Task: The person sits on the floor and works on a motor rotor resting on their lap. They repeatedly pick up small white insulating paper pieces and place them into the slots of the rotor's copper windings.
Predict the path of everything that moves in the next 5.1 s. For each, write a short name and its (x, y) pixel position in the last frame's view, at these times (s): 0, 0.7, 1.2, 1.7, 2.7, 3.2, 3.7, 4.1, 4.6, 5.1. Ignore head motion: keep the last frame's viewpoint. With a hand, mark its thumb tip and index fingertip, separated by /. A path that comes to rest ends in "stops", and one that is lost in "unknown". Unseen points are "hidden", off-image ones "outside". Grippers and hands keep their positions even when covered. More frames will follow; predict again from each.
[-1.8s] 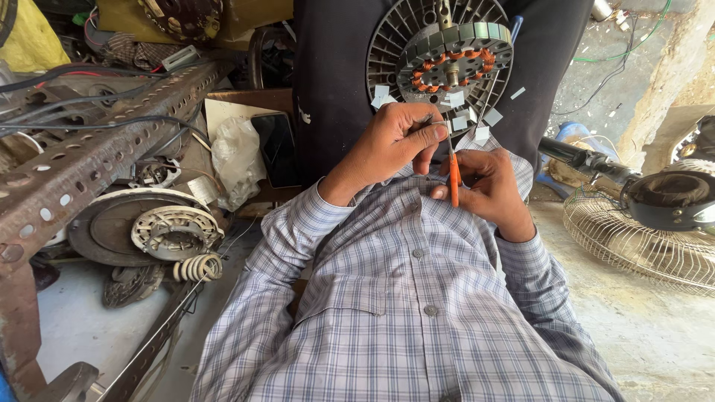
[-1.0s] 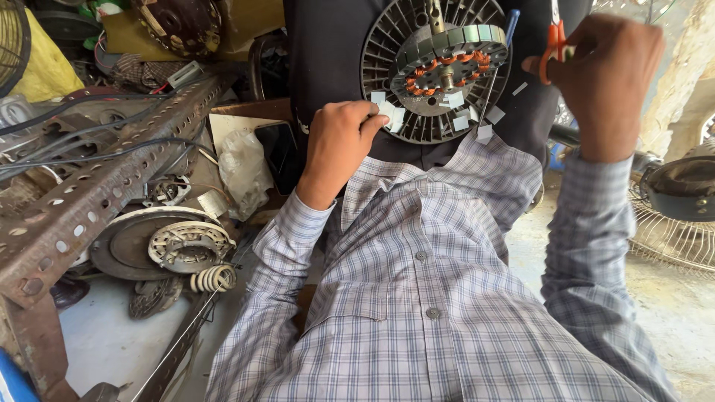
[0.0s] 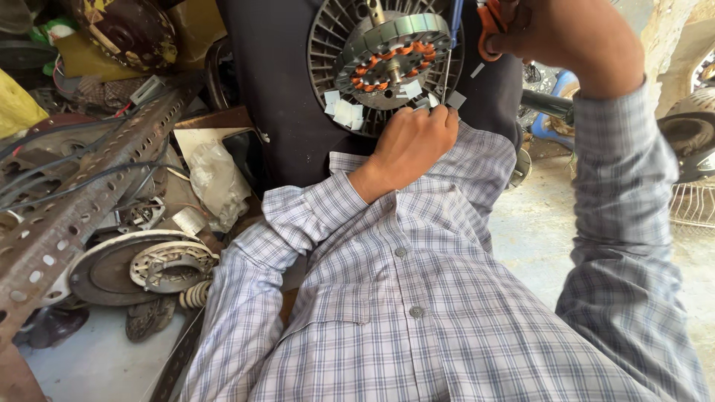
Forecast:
small white insulating paper piece: hidden hidden hidden hidden (405, 145) (416, 161) (409, 157) (401, 152) stops
left hand: (434, 124)/(436, 127) (419, 114)/(416, 86) (338, 121)/(328, 113) (373, 125)/(363, 109) (402, 147)/(396, 145) (413, 161)/(409, 161) (407, 159)/(406, 163) (403, 158)/(393, 152) (399, 151)/(398, 158) (402, 150)/(403, 151)
right hand: (493, 46)/(506, 23) (465, 102)/(474, 99) (515, 79)/(515, 75) (521, 94)/(526, 86) (412, 145)/(415, 141) (430, 161)/(423, 155) (414, 165)/(414, 154) (409, 157)/(411, 147) (404, 156)/(405, 150) (410, 159)/(409, 150)

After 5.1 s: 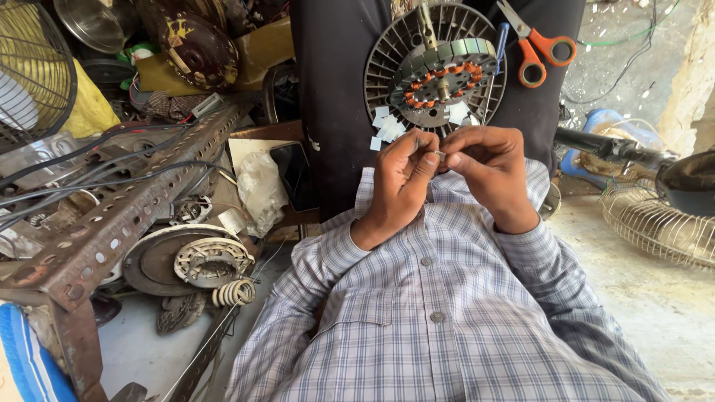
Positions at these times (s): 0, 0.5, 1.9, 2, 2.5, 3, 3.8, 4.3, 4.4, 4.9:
motor rotor with copper windings and shaft: (442, 74) (442, 74) (427, 54) (429, 55) (429, 48) (425, 46) (412, 42) (419, 62) (421, 62) (415, 49)
small white insulating paper piece: (440, 153) (451, 159) (450, 94) (451, 94) (442, 86) hidden hidden (442, 96) (443, 96) (440, 87)
left hand: (441, 150)/(441, 152) (449, 161)/(446, 158) (429, 86)/(428, 64) (429, 90)/(430, 69) (432, 91)/(429, 71) (434, 93)/(433, 70) (421, 94)/(423, 75) (436, 91)/(426, 82) (439, 91)/(427, 80) (442, 84)/(426, 71)
right hand: (447, 160)/(447, 153) (456, 163)/(456, 153) (457, 94)/(457, 89) (458, 94)/(458, 89) (451, 81)/(450, 76) (443, 80)/(444, 72) (431, 91)/(454, 76) (458, 116)/(485, 104) (455, 115)/(486, 102) (447, 101)/(484, 90)

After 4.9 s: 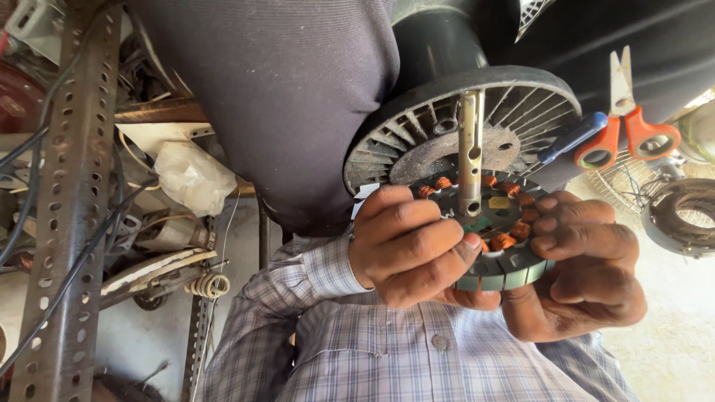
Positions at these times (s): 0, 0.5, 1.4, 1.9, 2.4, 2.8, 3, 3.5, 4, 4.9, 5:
motor rotor with copper windings and shaft: (476, 228) (479, 307) (522, 357) (522, 357) (522, 357) (522, 357) (522, 357) (522, 357) (522, 357) (498, 297) (493, 277)
small white insulating paper piece: hidden hidden (437, 318) (459, 329) (464, 339) (458, 351) (464, 362) (464, 354) (466, 341) (541, 289) (554, 281)
left hand: (502, 292)/(480, 241) (373, 282)/(367, 263) (436, 337)/(427, 326) (458, 348)/(453, 337) (469, 366)/(467, 347) (453, 374)/(452, 349) (465, 373)/(458, 352) (466, 374)/(460, 347) (471, 363)/(464, 349) (495, 296)/(489, 295) (494, 279)/(484, 267)
right hand: (496, 275)/(554, 279) (495, 240)/(508, 274) (439, 308)/(441, 305) (475, 319)/(466, 308) (472, 330)/(463, 315) (452, 338)/(462, 336) (469, 356)/(475, 368) (471, 352)/(473, 342) (470, 333)/(471, 319) (542, 281)/(558, 287) (549, 273)/(567, 280)

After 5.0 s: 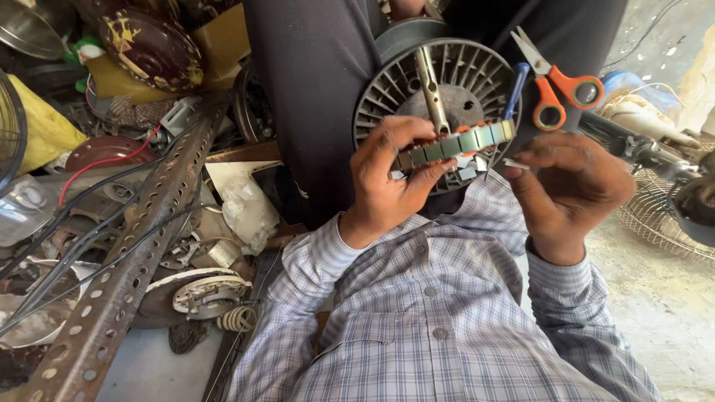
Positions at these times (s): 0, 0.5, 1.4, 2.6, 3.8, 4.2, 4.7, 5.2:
motor rotor with copper windings and shaft: (451, 145) (457, 144) (461, 145) (454, 134) (448, 122) (440, 126) (441, 126) (434, 126)
small white insulating paper piece: (516, 164) (534, 134) (479, 163) (456, 156) hidden hidden (449, 144) hidden
left hand: (458, 156)/(431, 116) (453, 194)/(412, 186) (471, 162)/(437, 137) (445, 160)/(444, 135) (440, 148)/(436, 126) (446, 158)/(433, 128) (445, 151)/(432, 129) (424, 155)/(426, 122)
right hand: (510, 159)/(524, 158) (530, 138)/(540, 132) (485, 160)/(494, 163) (467, 151)/(470, 145) (461, 149)/(469, 138) (462, 167)/(502, 148) (461, 168)/(506, 151) (439, 154)/(454, 168)

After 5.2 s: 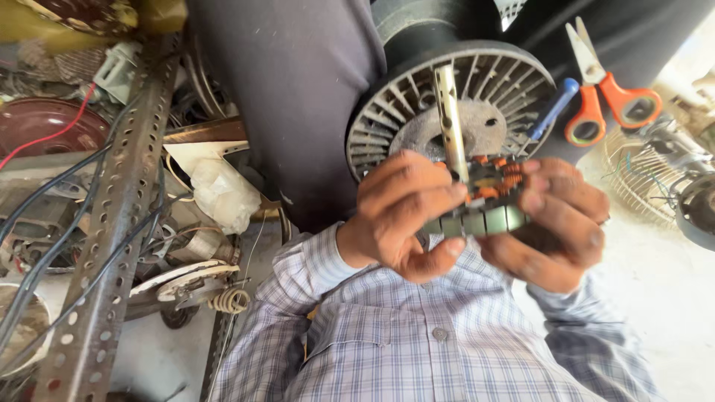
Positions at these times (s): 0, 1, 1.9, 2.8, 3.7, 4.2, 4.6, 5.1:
motor rotor with copper windings and shaft: (469, 198) (504, 219) (504, 219) (504, 219) (504, 219) (504, 219) (487, 223) (475, 203)
small white insulating paper piece: hidden hidden (463, 279) (468, 308) (478, 302) (489, 277) (530, 249) (501, 233)
left hand: (457, 240)/(459, 188) (396, 221)/(387, 212) (470, 304)/(456, 293) (458, 316)/(464, 300) (480, 314)/(472, 302) (485, 290)/(478, 282) (491, 243)/(493, 243) (474, 225)/(476, 246)
right hand: (466, 213)/(486, 240) (424, 219)/(427, 221) (478, 268)/(469, 255) (463, 302)/(473, 298) (480, 302)/(481, 285) (483, 278)/(495, 259) (531, 244)/(551, 253) (514, 230)/(520, 237)

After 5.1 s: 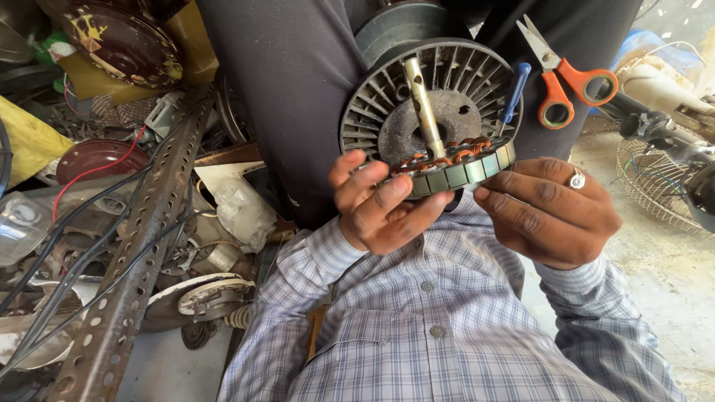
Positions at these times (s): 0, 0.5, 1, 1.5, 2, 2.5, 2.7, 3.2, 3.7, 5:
motor rotor with copper windings and shaft: (450, 168) (455, 167) (455, 164) (458, 161) (444, 163) (442, 163) (439, 161) (438, 154) (443, 164) (468, 147)
small white insulating paper piece: (471, 188) (466, 190) hidden hidden hidden hidden hidden (446, 153) hidden hidden
left hand: (452, 190)/(447, 198) (457, 199)/(458, 194) (455, 196)/(458, 189) (457, 197)/(460, 191) (437, 177)/(413, 99) (451, 188)/(408, 110) (442, 187)/(393, 125) (450, 186)/(404, 128) (439, 183)/(416, 133) (388, 192)/(379, 184)
right hand: (484, 185)/(487, 187) (480, 188)/(485, 183) (470, 185)/(475, 182) (469, 180)/(468, 175) (456, 174)/(460, 170) (462, 190)/(493, 178) (453, 193)/(502, 178) (451, 180)/(496, 181) (439, 193)/(471, 189) (405, 202)/(406, 197)

